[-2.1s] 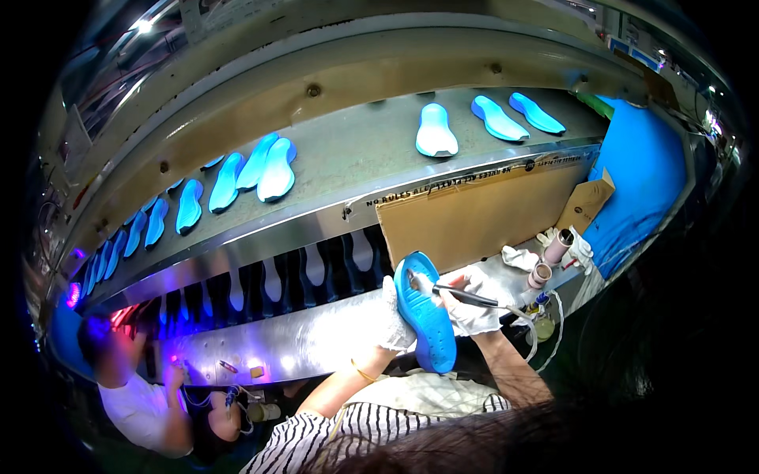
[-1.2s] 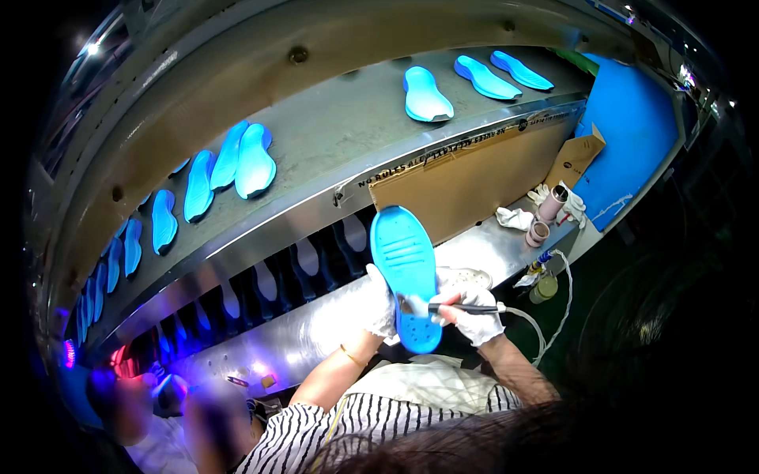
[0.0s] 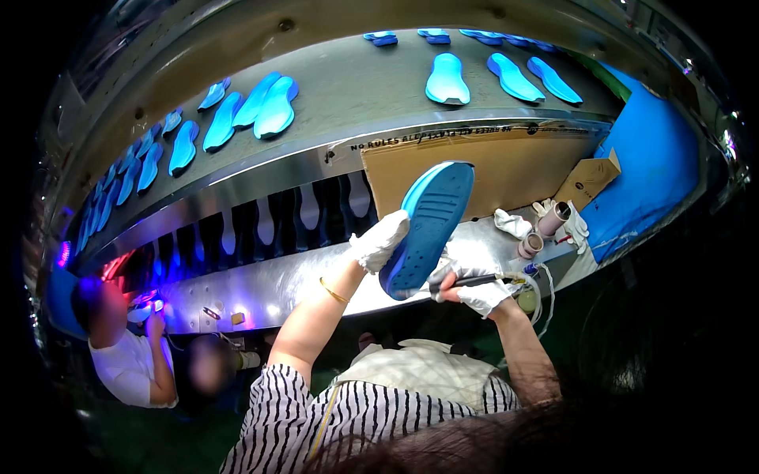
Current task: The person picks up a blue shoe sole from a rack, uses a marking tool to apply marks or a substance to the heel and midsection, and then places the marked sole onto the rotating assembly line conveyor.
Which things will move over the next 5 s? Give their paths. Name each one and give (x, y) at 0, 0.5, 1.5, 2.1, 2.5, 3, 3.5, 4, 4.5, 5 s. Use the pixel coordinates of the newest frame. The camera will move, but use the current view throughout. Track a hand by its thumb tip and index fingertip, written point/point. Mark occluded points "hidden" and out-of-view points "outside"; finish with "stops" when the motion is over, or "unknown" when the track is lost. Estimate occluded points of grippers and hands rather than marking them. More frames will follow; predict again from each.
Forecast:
blue shoe sole: (427, 230) (385, 235) (394, 253) (405, 242) (395, 225) (406, 209) (403, 182) (397, 187) (415, 206) (423, 249)
black-handled applicator brush with hose: (458, 283) (421, 276) (461, 240) (433, 255) (429, 262) (456, 245) (428, 278) (432, 269) stops
left hand: (402, 214)/(434, 215) (395, 203)/(410, 218) (377, 234)/(416, 238) (362, 215)/(413, 218) (358, 201)/(407, 202) (355, 210)/(420, 207) (357, 196)/(411, 182) (355, 187)/(412, 183) (378, 189)/(412, 198) (416, 215)/(432, 233)
right hand: (443, 299)/(445, 291) (409, 291)/(408, 284) (448, 236)/(457, 233) (418, 254)/(424, 245) (415, 271)/(413, 258) (446, 247)/(449, 240) (414, 281)/(417, 274) (420, 277)/(422, 270) (413, 282)/(419, 277) (419, 281)/(421, 274)

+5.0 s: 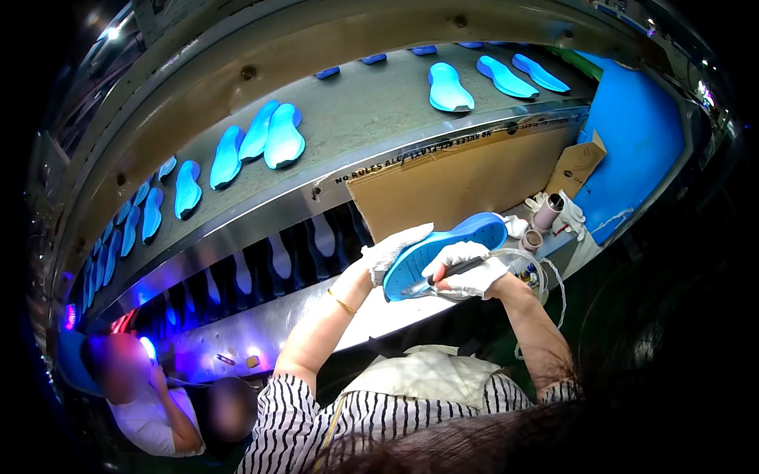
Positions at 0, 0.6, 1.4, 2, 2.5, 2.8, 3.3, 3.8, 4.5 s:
blue shoe sole: (441, 254) (431, 229) (417, 240) (394, 143) (388, 100) stops
blue shoe sole: (283, 136) (283, 136) (283, 136) (283, 136) (283, 136) (288, 147) (351, 311) (414, 298) (391, 297)
black-handled applicator brush with hose: (445, 275) (451, 292) (454, 265) (489, 239) (470, 269) (454, 265) (451, 270) (455, 261) (424, 306)
left hand: (426, 227)/(443, 242) (397, 221)/(441, 228) (389, 232)/(430, 232) (368, 127)/(413, 128) (291, 149)/(288, 132) (273, 180)/(272, 171) (310, 224)/(338, 228) (367, 263)/(407, 268) (354, 247)/(411, 256)
right hand: (439, 287)/(440, 280) (435, 300)/(431, 292) (451, 257)/(452, 251) (473, 245)/(481, 234) (452, 270)/(459, 259) (436, 269)/(441, 259) (430, 276)/(435, 266) (437, 271)/(442, 264) (423, 296)/(412, 297)

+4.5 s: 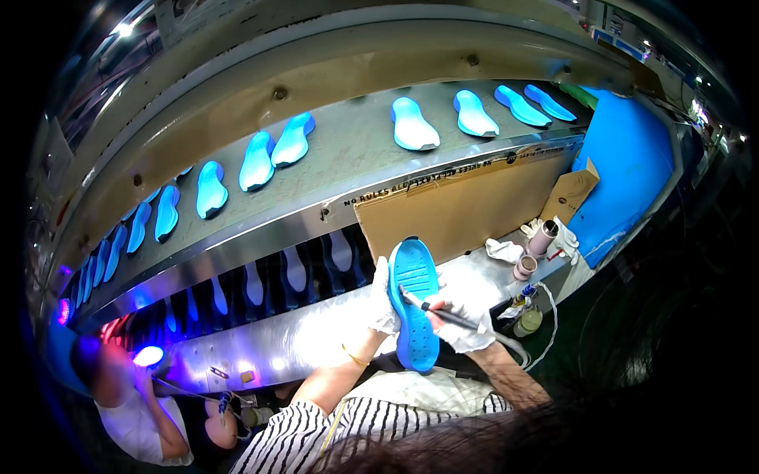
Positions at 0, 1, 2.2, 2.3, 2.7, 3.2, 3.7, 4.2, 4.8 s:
blue shoe sole: (414, 303) (392, 256) (418, 275) (415, 276) (399, 254) (416, 305) (416, 293) (405, 283) (407, 252)
black-handled applicator brush with hose: (442, 313) (454, 314) (444, 311) (447, 313) (461, 301) (470, 282) (438, 312) (452, 310) (446, 322)
left hand: (377, 258)/(429, 267) (351, 265)/(418, 244) (426, 251)/(428, 261) (425, 250)/(427, 262) (391, 239)/(407, 244) (398, 281)/(429, 283) (380, 271)/(426, 272) (363, 261)/(413, 255) (366, 265)/(415, 247)
right hand: (442, 303)/(431, 305) (442, 318)/(443, 310) (435, 323)/(433, 320) (438, 323)/(438, 320) (456, 312)/(458, 307) (455, 281)/(468, 275) (431, 307)/(435, 299) (439, 314)/(441, 307) (430, 326)/(437, 317)

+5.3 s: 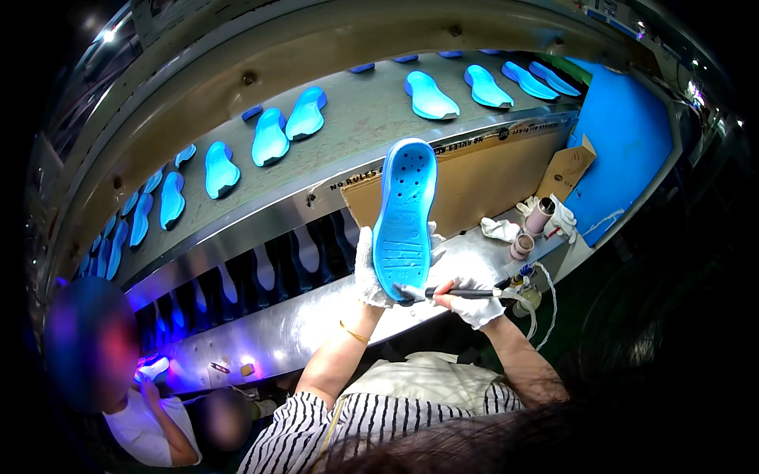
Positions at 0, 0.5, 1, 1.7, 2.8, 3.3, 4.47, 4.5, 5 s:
blue shoe sole: (404, 219) (416, 221) (434, 267) (433, 242) (442, 253) (449, 256) (412, 104) (418, 95) (418, 95)
black-handled applicator brush with hose: (449, 293) (441, 291) (446, 293) (453, 317) (486, 250) (484, 257) (519, 230) (515, 234) (508, 260)
left hand: (366, 226)/(413, 213) (376, 215)/(425, 219) (414, 238)/(433, 254) (392, 234)/(438, 235) (405, 254)/(429, 250) (402, 258)/(439, 255) (381, 129)/(417, 118) (386, 132)/(417, 123) (348, 129)/(344, 100)
right hand: (436, 300)/(438, 294) (431, 297)/(437, 294) (436, 307)/(436, 300) (434, 317)/(433, 311) (476, 266)/(479, 252) (472, 268)/(473, 261) (528, 232)/(530, 225) (523, 236)/(526, 228) (508, 252)/(514, 246)

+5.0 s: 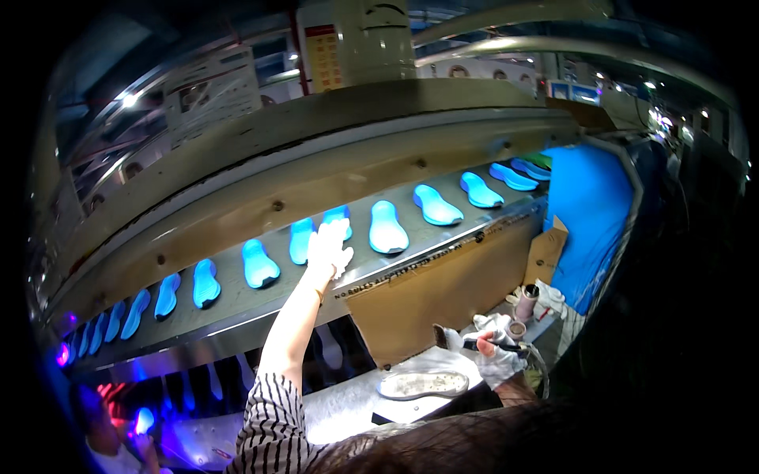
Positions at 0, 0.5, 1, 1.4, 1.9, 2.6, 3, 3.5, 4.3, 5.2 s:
blue shoe sole: (337, 223) (304, 241) (272, 284) (359, 392) (406, 379) (385, 382) (372, 366) (356, 346) (374, 335) (385, 354)
black-handled applicator brush with hose: (480, 344) (476, 358) (467, 348) (443, 358) (415, 348) (410, 387) (427, 390) (420, 381) stops
left hand: (350, 248)/(346, 224) (311, 260)/(304, 264) (223, 273)/(237, 275) (315, 340)/(356, 341) (362, 352)/(399, 345) (340, 347)/(390, 344) unknown
right hand: (479, 337)/(485, 331) (469, 347)/(475, 342) (462, 352)/(468, 347) (439, 361)/(446, 354) (403, 351)/(411, 344) (396, 391)/(400, 382) (416, 394)/(415, 387) (410, 389)/(412, 382) (409, 391)/(412, 385) (410, 398)/(409, 396)

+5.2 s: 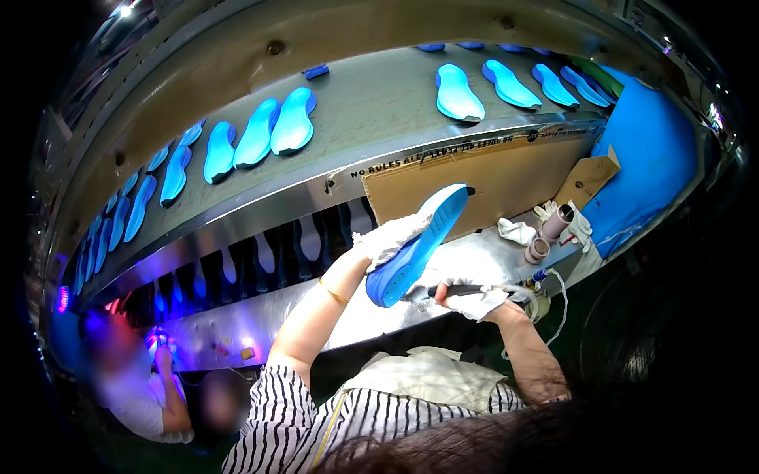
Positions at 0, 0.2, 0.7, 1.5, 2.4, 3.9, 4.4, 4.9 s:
blue shoe sole: (417, 245) (416, 245) (384, 258) (413, 274) (410, 228) (434, 236) (435, 270) (429, 249)
black-handled applicator brush with hose: (455, 290) (459, 271) (469, 271) (433, 296) (442, 307) (430, 303) (443, 300) (463, 291)
left hand: (423, 217)/(432, 226) (420, 216)/(431, 225) (367, 220)/(394, 223) (379, 246)/(428, 252) (365, 234)/(426, 223) (400, 212)/(430, 227) (422, 240)/(436, 256) (394, 226)/(430, 243)
right hand: (443, 303)/(443, 301) (448, 284)/(450, 279) (453, 276)/(464, 265) (425, 296)/(431, 282) (432, 302)/(431, 301) (415, 311)/(416, 306) (428, 314)/(431, 308) (448, 300)/(453, 294)

